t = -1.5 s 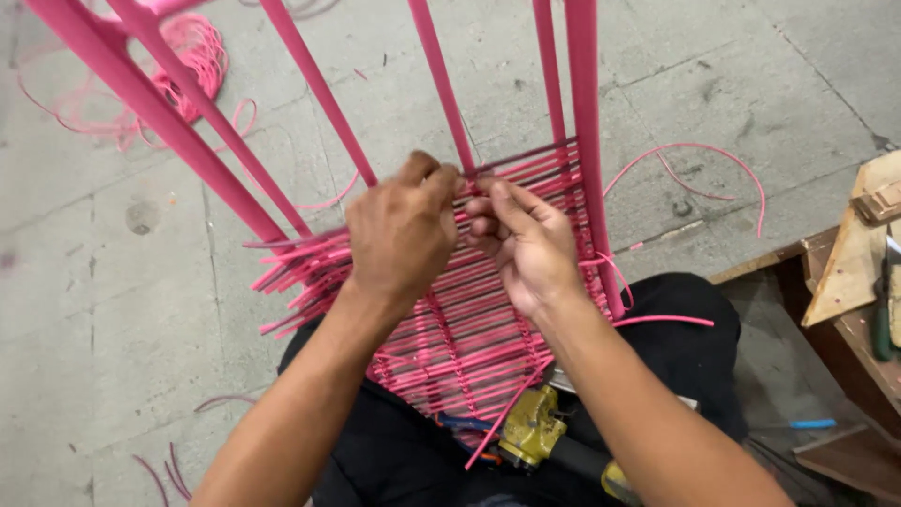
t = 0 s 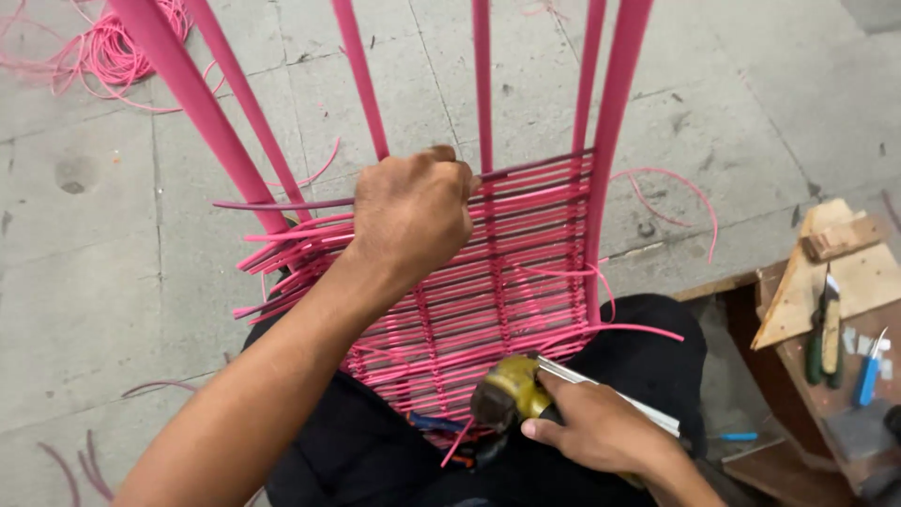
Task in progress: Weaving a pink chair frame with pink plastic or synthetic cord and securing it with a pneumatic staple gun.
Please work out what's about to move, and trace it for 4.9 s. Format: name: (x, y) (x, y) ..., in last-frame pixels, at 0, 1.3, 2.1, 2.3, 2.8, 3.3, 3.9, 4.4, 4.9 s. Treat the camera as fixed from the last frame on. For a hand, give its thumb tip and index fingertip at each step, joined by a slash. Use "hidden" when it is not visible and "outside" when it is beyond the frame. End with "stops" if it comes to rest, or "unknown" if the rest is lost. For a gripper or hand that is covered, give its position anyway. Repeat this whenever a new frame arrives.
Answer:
yellow pneumatic staple gun: (528, 394) (541, 263) (530, 261) (510, 331) (538, 444) (522, 461) stops
long purple weaving strand: (476, 176) (358, 201) (356, 191) (467, 178) (433, 197) (433, 204) (445, 185) stops
left hand: (453, 193)/(463, 194) (444, 201)/(450, 196) (445, 193)/(454, 194) (458, 191)/(453, 197) (425, 220)/(402, 209) (404, 231)/(382, 192) (400, 266)/(402, 234) (398, 237)/(405, 221) (402, 240)/(405, 227)
right hand: (527, 426)/(539, 379) (512, 311)/(509, 301) (509, 305)/(502, 297) (506, 368)/(526, 273) (552, 495)/(539, 400) (457, 219)/(455, 193) (463, 239)/(486, 229) (450, 211)/(485, 209) (443, 210)/(480, 209)

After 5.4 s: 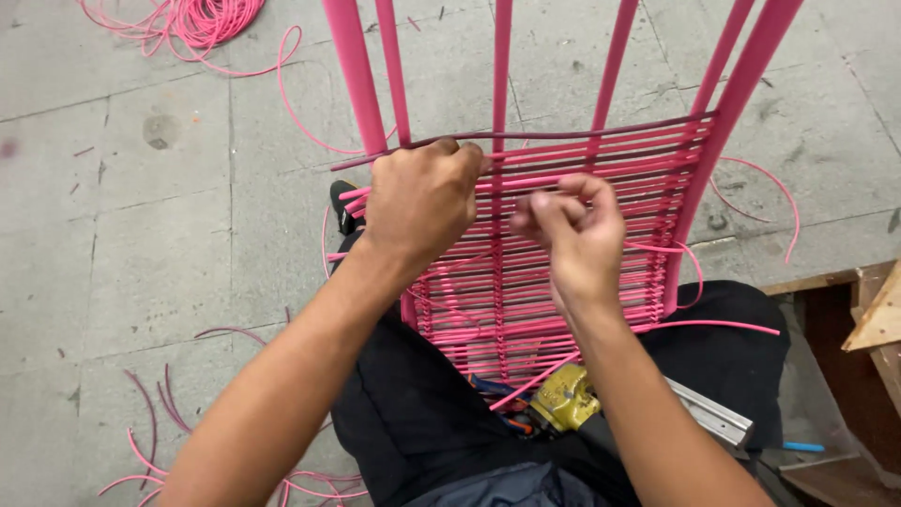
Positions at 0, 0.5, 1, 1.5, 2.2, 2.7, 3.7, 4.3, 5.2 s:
yellow pneumatic staple gun: (574, 403) (573, 399) (574, 396) (578, 387) (540, 254) (529, 251) (518, 247) (547, 338) (504, 348)
left hand: (480, 166)/(475, 166) (462, 173)/(464, 174) (473, 153)/(466, 154) (477, 161)/(461, 168) (454, 180)/(449, 187) (455, 185)/(450, 186) (458, 177)/(451, 182) (437, 183)/(433, 177) (378, 191)/(357, 196)
right hand: (544, 196)/(567, 187) (565, 409)/(574, 360) (575, 430)/(584, 363) (590, 431)/(604, 353) (498, 301)/(504, 322) (492, 297)/(494, 326) (483, 297)/(486, 290) (541, 384)/(547, 325) (510, 394)/(508, 329)

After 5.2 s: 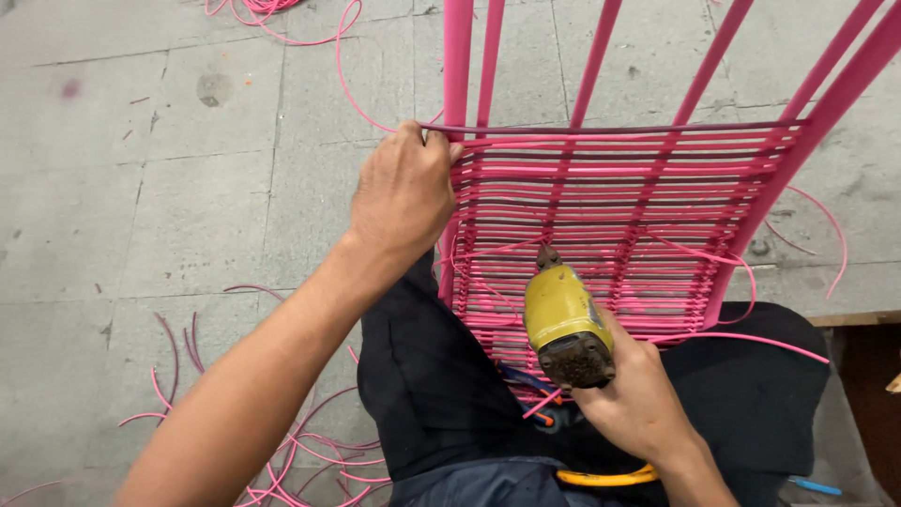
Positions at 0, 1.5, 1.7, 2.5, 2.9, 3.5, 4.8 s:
yellow pneumatic staple gun: (566, 324) (564, 371) (574, 396) (576, 404) (576, 404) (576, 404) (582, 408)
short purple cord piece: hidden hidden hidden (435, 128) (427, 144) (416, 168) (425, 170)
left hand: (458, 151)/(433, 154) (467, 151)/(436, 165) (464, 150)/(436, 162) (469, 146)/(440, 157) (464, 146)/(438, 145) (470, 158)/(445, 156) (472, 137)/(445, 158)
right hand: (564, 372)/(569, 307) (583, 414)/(581, 338) (594, 439)/(594, 363) (523, 227)/(517, 201) (483, 131)/(489, 126) (482, 133)/(492, 126) (595, 458)/(607, 374)

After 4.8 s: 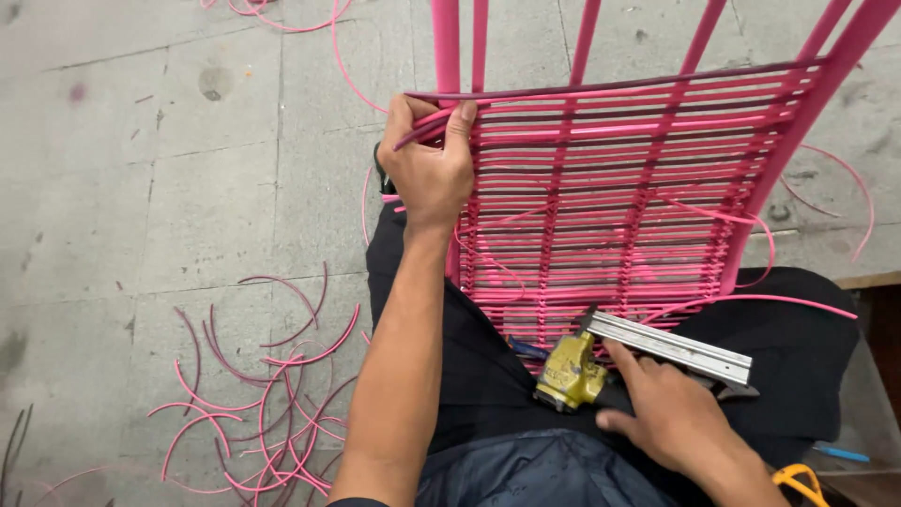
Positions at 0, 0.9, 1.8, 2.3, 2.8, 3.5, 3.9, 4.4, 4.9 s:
yellow pneumatic staple gun: (588, 372) (577, 218) (538, 202) (542, 203) (542, 207) (531, 214) (511, 235) (589, 371) (589, 387)
short purple cord piece: (420, 134) (417, 139) (415, 141) (415, 143) (416, 145) (416, 144) (422, 138) (306, 159) (505, 275)
left hand: (465, 96)/(439, 121) (459, 102)/(432, 125) (457, 104)/(432, 125) (456, 105)/(431, 125) (456, 105)/(431, 123) (460, 102)/(434, 123) (465, 108)/(436, 124) (337, 154)/(372, 151) (546, 278)/(544, 265)
right hand: (603, 419)/(612, 336) (521, 275)/(524, 226) (492, 255)/(499, 264) (496, 261)/(505, 271) (497, 262)/(501, 265) (499, 277)/(492, 265) (513, 301)/(510, 230) (607, 422)/(604, 342) (557, 289)/(540, 275)

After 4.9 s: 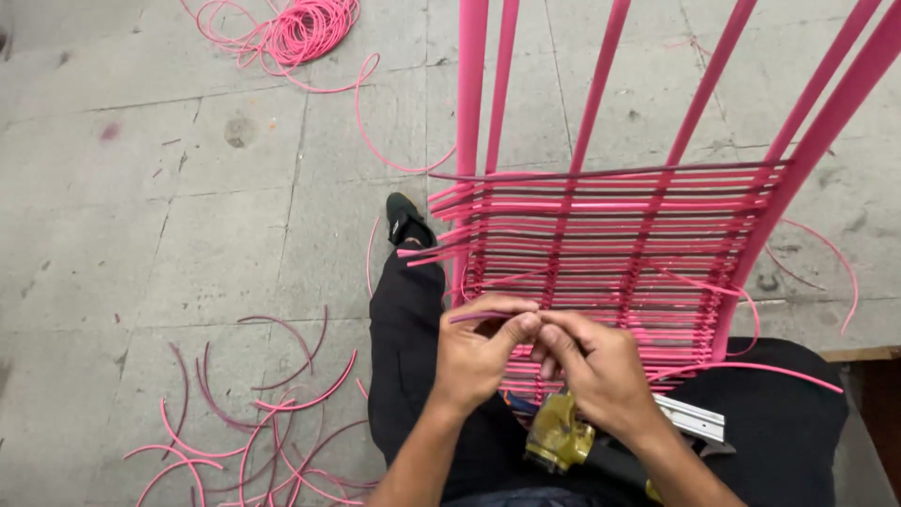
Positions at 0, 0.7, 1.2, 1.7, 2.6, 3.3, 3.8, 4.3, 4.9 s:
yellow pneumatic staple gun: (572, 437) (572, 437) (572, 437) (572, 437) (563, 423) (567, 398) (559, 412) stops
short purple cord piece: (496, 315) (561, 312) (567, 199) (558, 177) (547, 162) (549, 156) (536, 154) (529, 174) (530, 181)
long purple weaving strand: (611, 170) (611, 170) (611, 170) (600, 171) (586, 164) (588, 145) (581, 135) (583, 146) (575, 144)
left hand: (533, 321)/(532, 308) (422, 178)/(419, 176) (550, 182)/(556, 151) (532, 178)/(553, 167) (516, 179)/(528, 169) (516, 165)/(527, 163) (513, 154)/(521, 148) (536, 160)/(535, 155) (514, 159)/(524, 156)
right hand: (544, 331)/(529, 317) (592, 317)/(586, 305) (572, 206)/(562, 206) (571, 177)/(561, 191) (589, 479)/(582, 395) (573, 442)/(582, 367) (563, 461)/(572, 379) stops

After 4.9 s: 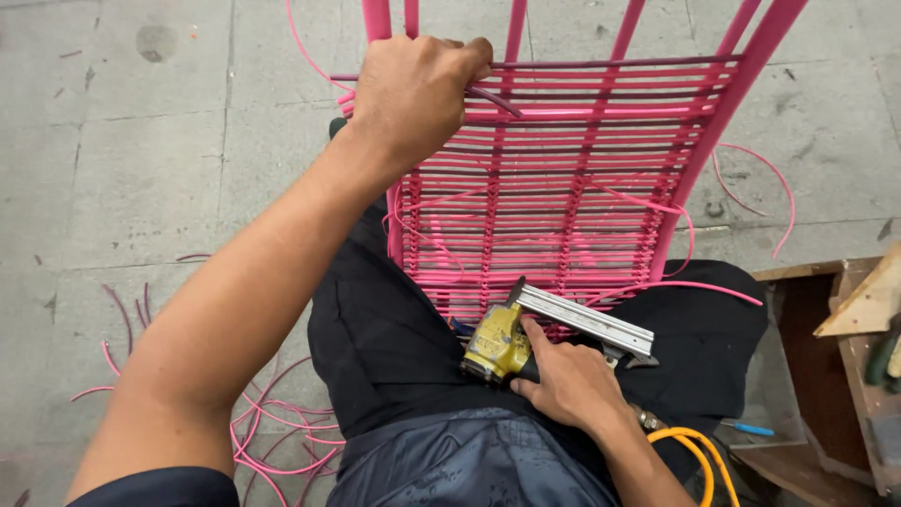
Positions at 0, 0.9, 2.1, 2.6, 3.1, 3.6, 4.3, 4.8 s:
yellow pneumatic staple gun: (512, 344) (513, 341) (535, 256) (549, 147) (533, 149) (532, 155) (521, 149) (511, 291)
short purple cord piece: (486, 96) (484, 106) (488, 114) (486, 115) (482, 121) (480, 120) (481, 116) (487, 110)
left hand: (468, 69)/(479, 66) (450, 79)/(474, 66) (453, 87)/(474, 66) (453, 93)/(470, 74) (451, 93)/(468, 73) (453, 92)/(466, 74) stops
right hand: (516, 388)/(530, 316) (516, 387)/(531, 313) (511, 332)/(520, 276) (506, 234)/(516, 178) (499, 233)/(501, 235) (495, 237)/(496, 257) (495, 230)/(499, 237) (526, 344)/(540, 250)

